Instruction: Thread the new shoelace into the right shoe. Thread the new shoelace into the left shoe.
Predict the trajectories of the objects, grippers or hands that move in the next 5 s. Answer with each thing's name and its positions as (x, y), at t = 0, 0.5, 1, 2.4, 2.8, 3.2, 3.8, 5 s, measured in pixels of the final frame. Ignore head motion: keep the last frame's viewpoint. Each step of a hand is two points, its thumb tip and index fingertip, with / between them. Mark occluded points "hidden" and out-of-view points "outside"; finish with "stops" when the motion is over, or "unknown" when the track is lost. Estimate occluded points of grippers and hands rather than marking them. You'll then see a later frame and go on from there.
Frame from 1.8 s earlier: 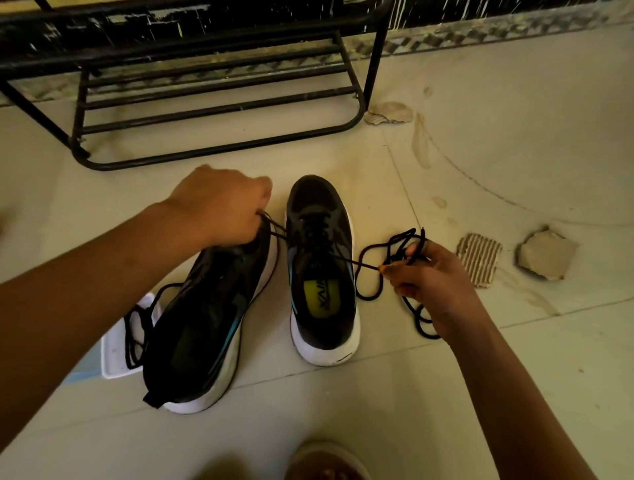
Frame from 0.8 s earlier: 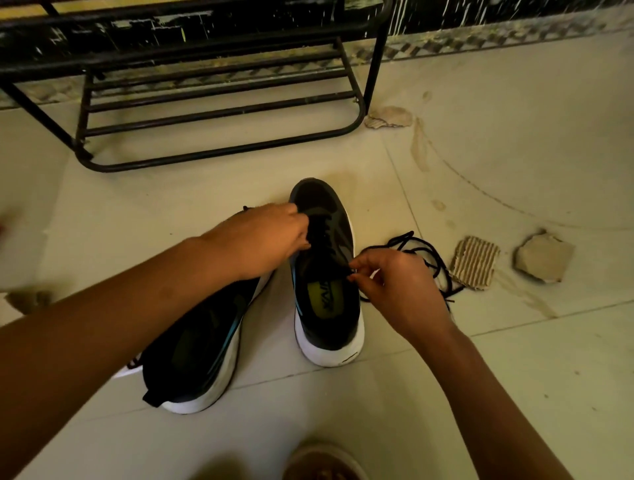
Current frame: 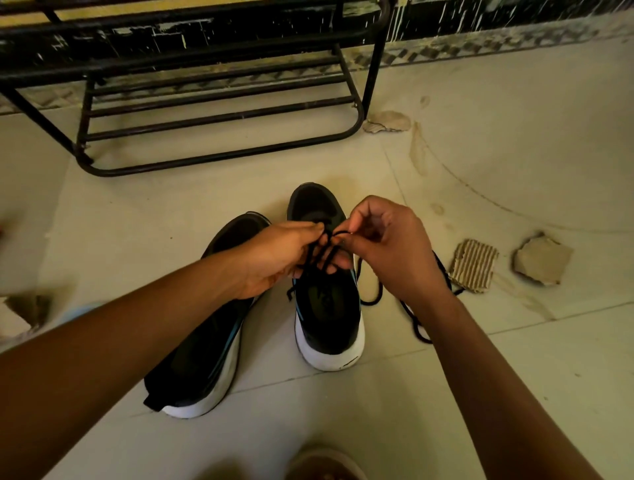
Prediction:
black right sneaker with white sole: (326, 280) (318, 282) (315, 280) (323, 282) (321, 281) (319, 282) (309, 292) (309, 292)
black left sneaker with white sole: (210, 321) (210, 321) (210, 321) (210, 321) (213, 314) (245, 298) (245, 304) (245, 304)
black shoelace: (323, 245) (330, 244) (317, 245) (319, 260) (316, 258) (315, 254) (296, 251) (296, 251)
long black shoelace: (131, 345) (131, 345) (131, 345) (131, 345) (131, 345) (131, 345) (131, 345) (33, 264)
left hand: (324, 224)/(338, 246) (346, 262)/(330, 257) (294, 246)/(293, 223) (306, 295)/(288, 277) (208, 295)/(240, 233) (215, 268)/(229, 229) (182, 253)/(184, 221) (109, 177)/(101, 161)
right hand: (341, 238)/(348, 233) (340, 241)/(349, 233) (343, 244)/(355, 240) (339, 297)/(347, 262) (314, 285)/(335, 250) (307, 289)/(325, 254) (261, 276)/(272, 241) (130, 225)/(138, 180)

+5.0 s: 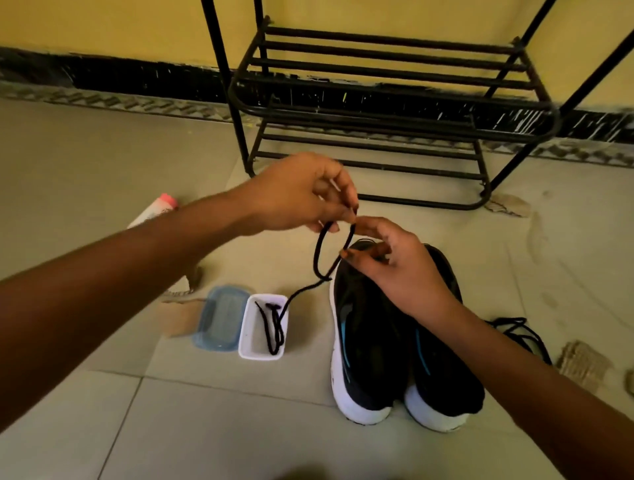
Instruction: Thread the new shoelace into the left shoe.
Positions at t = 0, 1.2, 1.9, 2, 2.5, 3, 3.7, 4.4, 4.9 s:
long black shoelace: (322, 267) (414, 242) (421, 213) (428, 214) (387, 195) (346, 207) (373, 228) (350, 221) (345, 224)
left hand: (355, 215)/(360, 205) (410, 201)/(419, 174) (422, 160)/(428, 165) (421, 141)/(430, 146) (311, 115)/(326, 84) (279, 134)/(280, 146) (281, 185)/(281, 182) (245, 153)/(250, 165) (232, 114)/(253, 162)
right hand: (339, 248)/(346, 214) (408, 189)/(400, 210) (400, 242)/(383, 253) (382, 251)/(365, 266) (422, 240)/(413, 270) (421, 258)/(430, 286) (464, 255)/(479, 280) (460, 264)/(476, 286) (456, 266)/(469, 288)

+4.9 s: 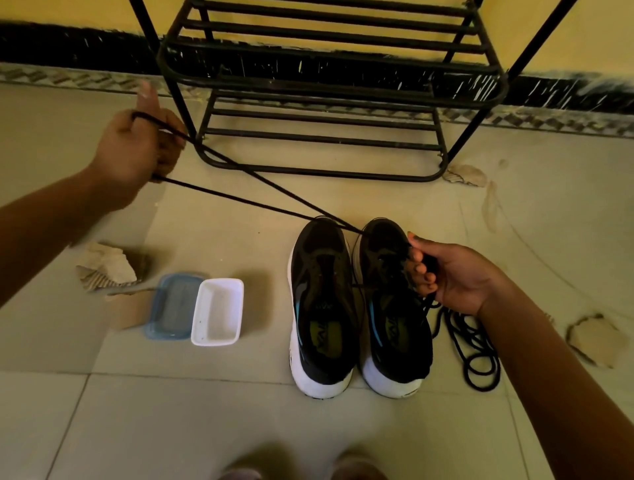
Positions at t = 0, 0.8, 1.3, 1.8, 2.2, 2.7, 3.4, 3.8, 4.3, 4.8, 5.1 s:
long black shoelace: (277, 198) (388, 205) (376, 230) (364, 232) (355, 250) (364, 242) (364, 242) (370, 240) (345, 208) (327, 204) (337, 216)
left hand: (149, 79)/(181, 134) (404, 275)/(378, 245) (370, 271)/(364, 263) (316, 228)/(315, 224) (342, 253)/(348, 248) (357, 247)/(358, 233) (358, 241)/(358, 213) (365, 238)/(367, 217) (297, 170)/(274, 149) (144, 146)/(107, 138) (227, 145)/(206, 130)
right hand: (404, 238)/(417, 258) (406, 191)/(411, 205) (405, 207)/(401, 217) (423, 227)/(420, 231) (358, 262)/(360, 233) (372, 255)/(368, 240) (369, 249)/(364, 252) (377, 245)/(371, 249) (399, 250)/(380, 246) (492, 242)/(487, 244) (444, 172)/(454, 146)

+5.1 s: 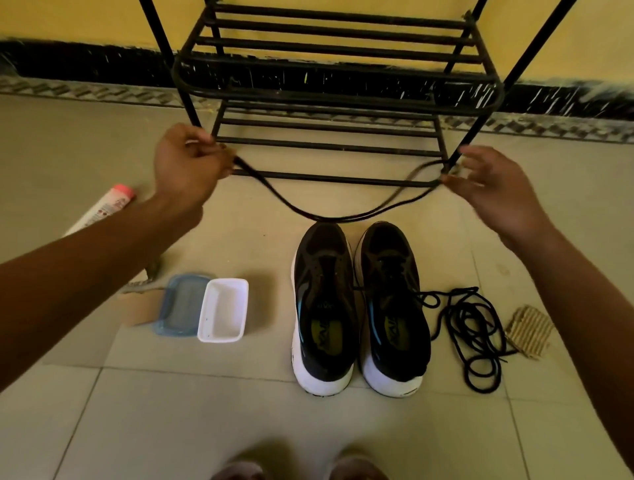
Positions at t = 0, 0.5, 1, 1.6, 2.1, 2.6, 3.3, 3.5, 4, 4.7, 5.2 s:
long black shoelace: (337, 218) (344, 204) (353, 208) (353, 215) (353, 216) (355, 215) (356, 217) (356, 218) (359, 218) (352, 215) (348, 213)
left hand: (234, 150)/(215, 137) (322, 210)/(308, 200) (308, 246)/(312, 236) (298, 251)/(309, 248) (331, 263)/(335, 257) (332, 260)/(333, 255) (333, 260)/(332, 255) (333, 259)/(331, 251) (332, 264)/(333, 256) stops
right hand: (440, 175)/(450, 151) (330, 220)/(324, 226) (358, 220)/(357, 215) (348, 251)/(354, 242) (339, 256)/(350, 244) (332, 252)/(350, 246) (345, 258)/(343, 251) (337, 246)/(341, 240) (350, 261)/(355, 249) (347, 252)/(345, 234) (343, 245)/(331, 227)

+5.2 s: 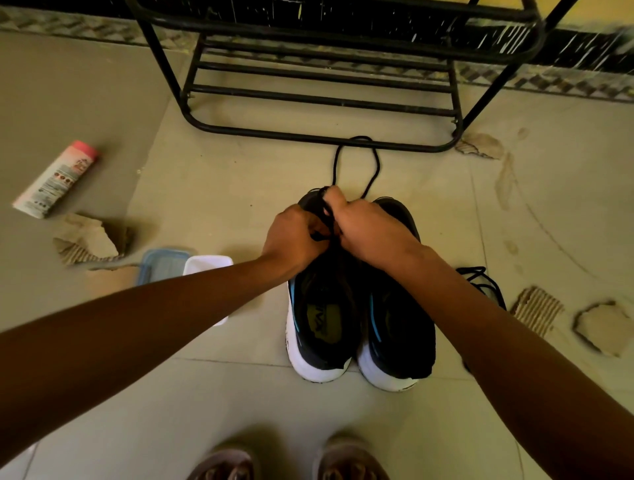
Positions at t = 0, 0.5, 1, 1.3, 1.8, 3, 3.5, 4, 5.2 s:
long black shoelace: (347, 183) (357, 188) (357, 190) (358, 192) (356, 194) (351, 190) (354, 195) (352, 194) (359, 194)
left hand: (327, 237)/(331, 232) (328, 235)/(329, 229) (326, 238)/(328, 231) (326, 235)/(328, 234) (325, 237)/(327, 233) (323, 237)/(325, 233) (326, 239)/(324, 236) (322, 238)/(326, 232) (321, 299)/(318, 289)
right hand: (340, 220)/(327, 199) (335, 231)/(356, 210) (329, 228)/(350, 218) (333, 227)/(346, 217) (338, 229)/(356, 220) (335, 235)/(341, 231) (339, 232)/(343, 232) (336, 232)/(340, 237) (330, 275)/(342, 253)

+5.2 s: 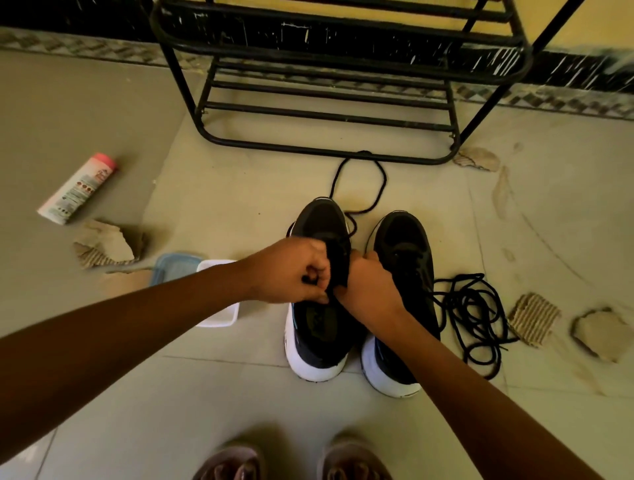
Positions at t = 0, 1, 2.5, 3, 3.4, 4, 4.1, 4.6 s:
long black shoelace: (362, 203) (362, 208) (305, 188) (286, 133) (288, 174) (291, 239) (298, 238) (308, 253)
left hand: (326, 300)/(323, 291) (329, 292)/(308, 285) (269, 94)/(280, 74) outside unknown
right hand: (334, 279)/(346, 259) (334, 264)/(323, 268) (331, 284)/(341, 262) (334, 285)/(337, 261) (333, 286)/(336, 263) (331, 288)/(335, 263) (330, 289)/(334, 268) (313, 261)/(317, 258)

